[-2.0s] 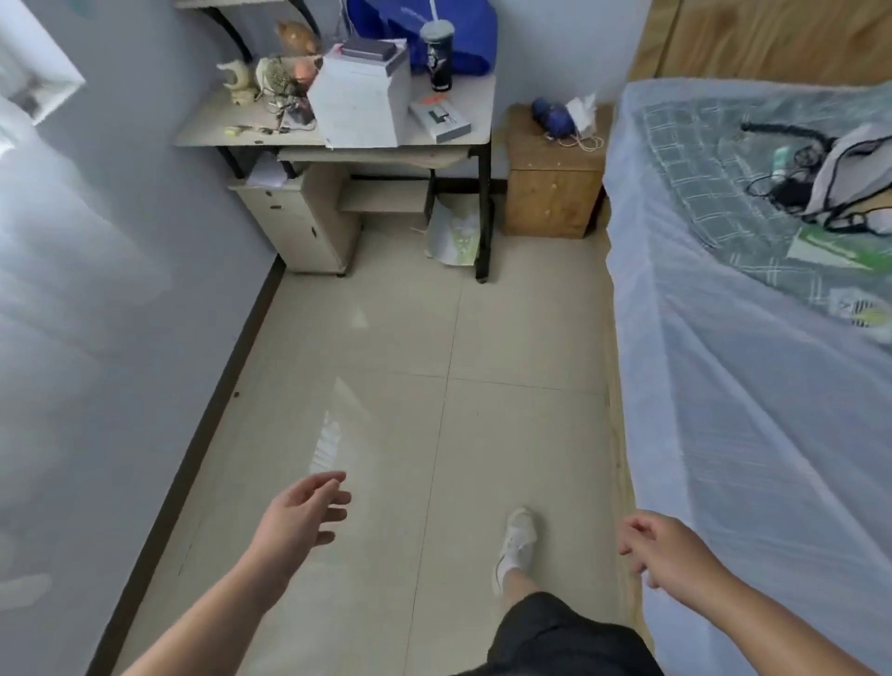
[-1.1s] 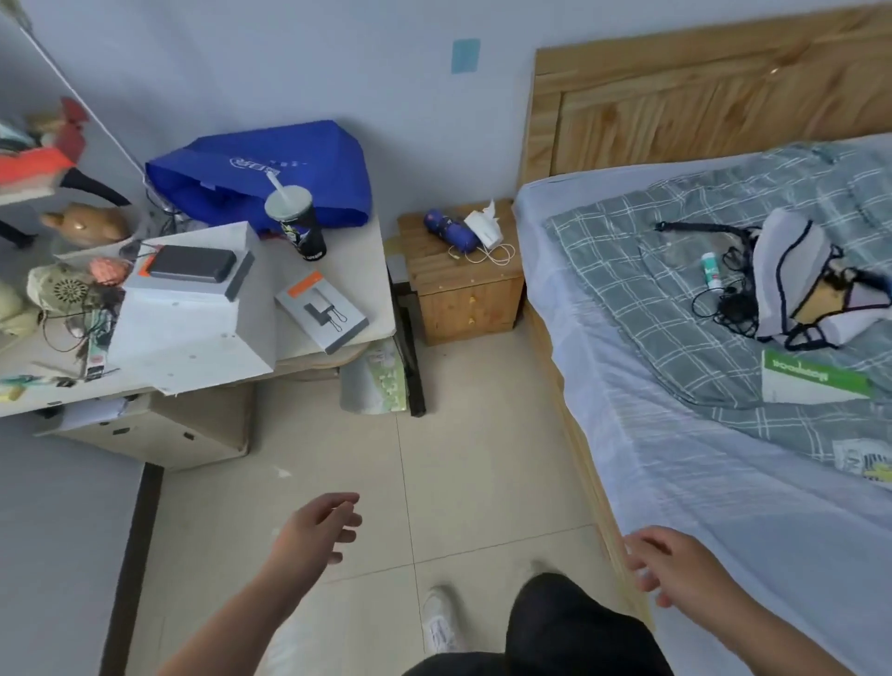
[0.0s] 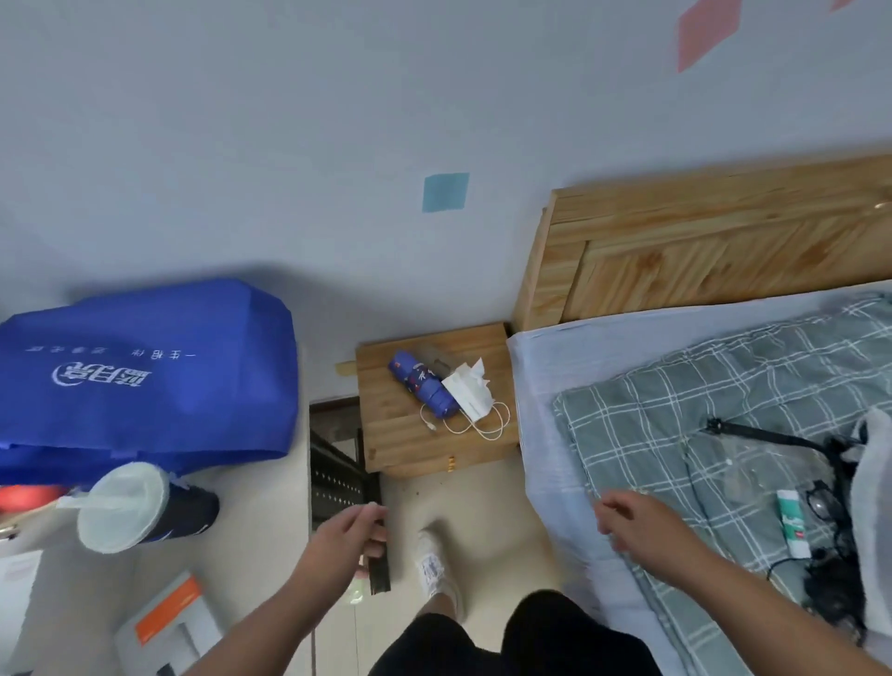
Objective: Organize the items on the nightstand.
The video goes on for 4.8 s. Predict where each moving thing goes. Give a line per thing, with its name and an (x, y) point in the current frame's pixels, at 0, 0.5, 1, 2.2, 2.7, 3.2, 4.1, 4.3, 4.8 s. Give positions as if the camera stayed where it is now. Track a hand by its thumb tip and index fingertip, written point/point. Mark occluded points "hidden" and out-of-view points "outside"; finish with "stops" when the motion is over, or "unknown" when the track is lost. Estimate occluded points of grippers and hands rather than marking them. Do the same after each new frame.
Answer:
white tissue pack: (468, 392) (468, 392) (467, 386) (493, 346) (495, 336) stops
gray-brown glasses case: (438, 364) (438, 364) (438, 364) (448, 361) (465, 342) (465, 331) stops
blue water bottle: (424, 383) (424, 383) (424, 383) (424, 383) (424, 383) (424, 383) (437, 324) stops
white charging cable: (481, 424) (481, 424) (481, 424) (481, 424) (481, 424) (481, 424) (459, 417) (464, 410) (466, 406)
left hand: (371, 509)/(389, 517) (405, 406)/(417, 415) (426, 363)/(430, 366) (442, 371)/(448, 354) (469, 342)/(458, 349) (452, 341)/(450, 341) (448, 345)/(431, 323) stops
right hand: (599, 510)/(599, 525) (558, 417)/(552, 417) (469, 388)/(478, 372) (476, 345)/(505, 342) (477, 340)/(510, 336) (488, 345)/(498, 331) (467, 408)/(469, 414) (474, 402)/(475, 409) (475, 400)/(476, 406)

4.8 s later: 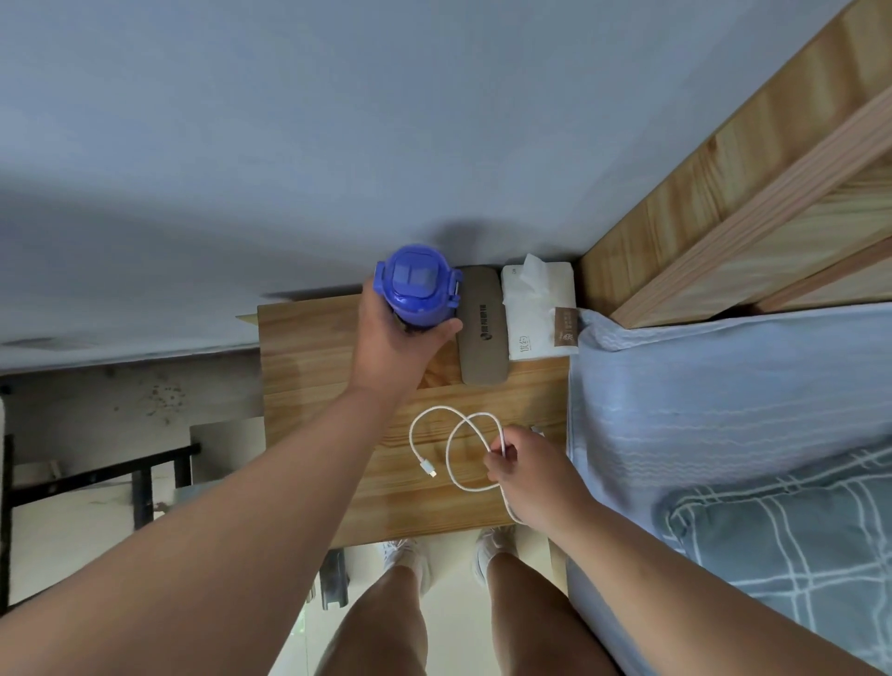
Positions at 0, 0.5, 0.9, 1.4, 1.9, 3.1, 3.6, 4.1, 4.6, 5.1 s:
white charging cable: (468, 449) (486, 477) (603, 629) hidden (416, 624) outside hidden (122, 594) hidden hidden
left hand: (453, 328)/(413, 282) (444, 475)/(440, 489) unknown
right hand: (489, 452)/(489, 462) (522, 483)/(523, 506) (679, 492)/(640, 543) (689, 659)/outside outside unknown

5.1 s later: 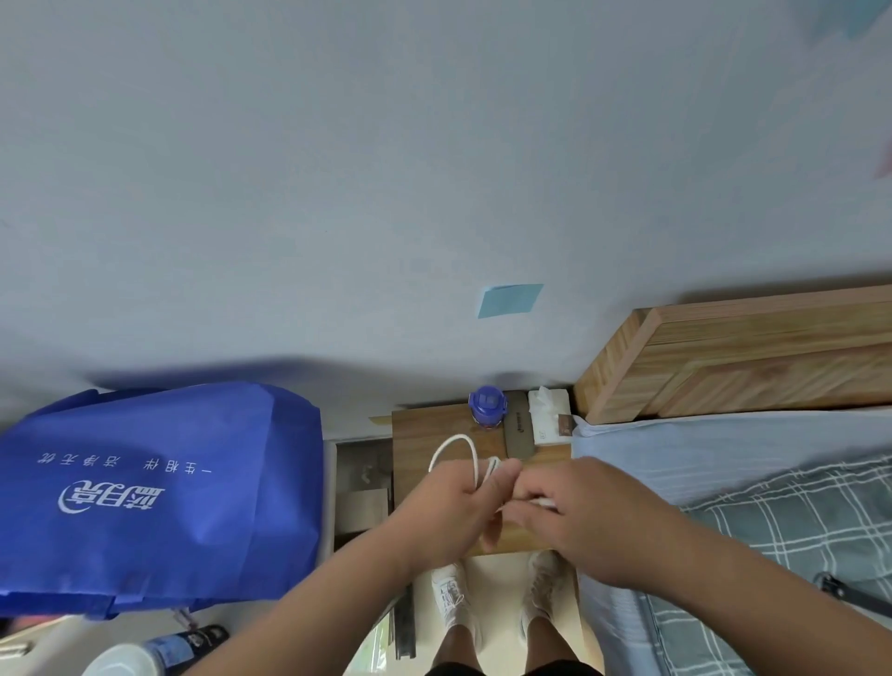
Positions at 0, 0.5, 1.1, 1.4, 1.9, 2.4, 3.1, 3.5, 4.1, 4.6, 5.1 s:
white charging cable: (471, 466) (495, 536) (517, 500) (514, 491) (519, 495) (504, 502) (508, 488) (502, 478) (492, 470) (487, 473) (484, 466)
left hand: (518, 457)/(507, 521) (510, 431)/(508, 524) (505, 430)/(524, 467) (504, 431)/(512, 462) (502, 442)/(522, 456) (502, 466)/(506, 456) (497, 463)/(501, 442) (486, 455)/(495, 483) (485, 467)/(497, 458) (475, 466)/(467, 417) (457, 456)/(477, 462)
right hand: (503, 505)/(528, 516) (499, 464)/(499, 487) (541, 432)/(512, 451) (523, 461)/(500, 468) (525, 507)/(518, 448) (510, 476)/(502, 445) (514, 525)/(490, 494) (501, 498)/(493, 471) (515, 476)/(511, 466) (518, 472)/(502, 452) (513, 470)/(507, 475)

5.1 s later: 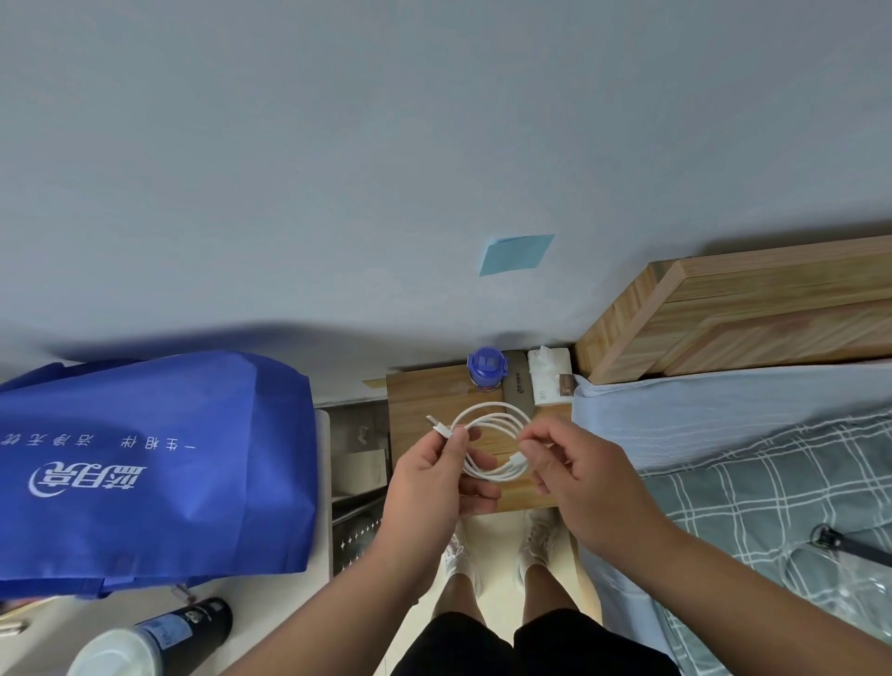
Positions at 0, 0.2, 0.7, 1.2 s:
left hand: (460, 430)/(482, 435) (457, 433)/(483, 439) (457, 431)/(477, 432) (479, 457)/(482, 447)
right hand: (523, 444)/(516, 450) (514, 471)/(518, 463) (545, 433)/(546, 435) (512, 452)/(511, 450)

